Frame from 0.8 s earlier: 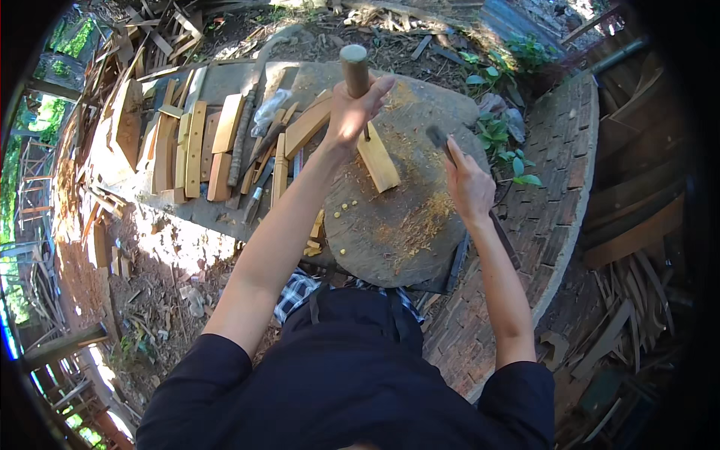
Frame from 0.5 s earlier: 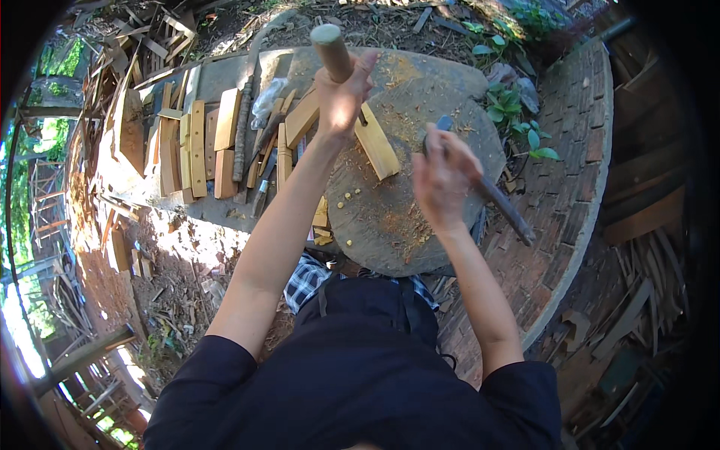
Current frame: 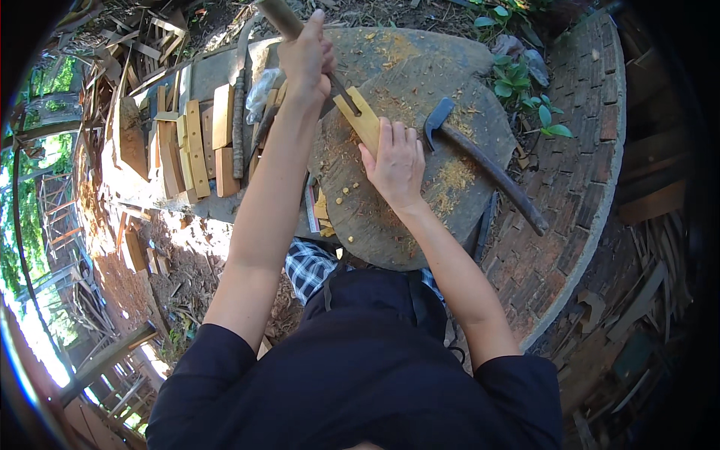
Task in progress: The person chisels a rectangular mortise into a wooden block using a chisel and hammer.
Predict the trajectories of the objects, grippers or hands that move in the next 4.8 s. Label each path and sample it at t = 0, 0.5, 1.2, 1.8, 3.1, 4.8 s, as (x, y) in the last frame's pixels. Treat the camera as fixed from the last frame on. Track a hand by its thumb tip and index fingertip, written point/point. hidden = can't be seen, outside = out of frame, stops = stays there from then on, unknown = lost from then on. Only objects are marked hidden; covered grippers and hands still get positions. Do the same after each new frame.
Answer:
wooden-handled chisel: (306, 47) (283, 84) (282, 77) (290, 87) (338, 86) (334, 56)
hammer with long dark handle: (487, 165) (487, 165) (487, 165) (487, 165) (483, 150) (488, 168)
yellow wooden block with holes: (362, 123) (365, 122) (368, 134) (353, 134) (348, 140) (353, 126)
left hand: (320, 11)/(315, 37) (261, 51)/(268, 66) (269, 40)/(274, 64) (278, 48)/(283, 73) (366, 66)/(359, 89) (360, 31)/(353, 55)
right hand: (365, 149)/(384, 121) (364, 148)/(385, 119) (397, 105)/(365, 81) (382, 137)/(390, 112) (471, 131)/(479, 127) (366, 138)/(377, 105)

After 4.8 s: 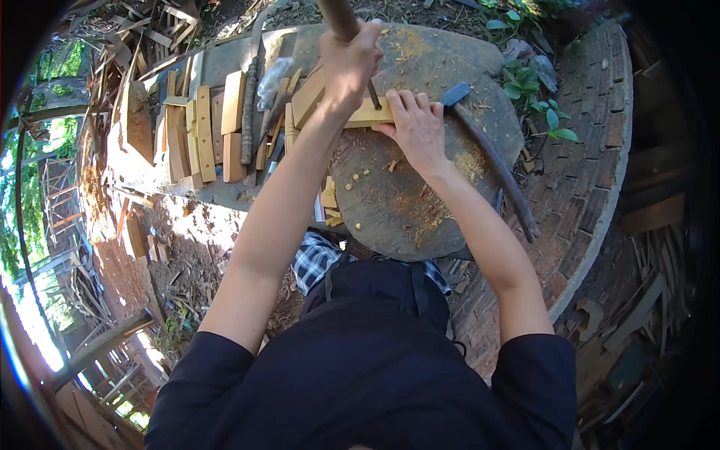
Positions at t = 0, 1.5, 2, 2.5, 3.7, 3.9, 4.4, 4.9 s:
wooden-handled chisel: (351, 43) (364, 53) (314, 54) (298, 84) (342, 50) (342, 51) (338, 59) (393, 48)
yellow wooden block with holes: (366, 112) (364, 107) (365, 107) (356, 106) (361, 128) stops
left hand: (377, 21)/(370, 44) (401, 42)/(390, 66) (327, 22)/(319, 48) (271, 59)/(277, 70) (352, 17)/(352, 43) (348, 18)/(354, 45) (347, 36)/(362, 56) (427, 45)/(412, 55)
right hand: (376, 128)/(388, 96) (371, 122)/(389, 97) (369, 122)/(388, 98) (370, 122)/(388, 97) (452, 141)/(447, 118) (462, 142)/(457, 121) (471, 148)/(477, 126) (492, 121)/(497, 109)

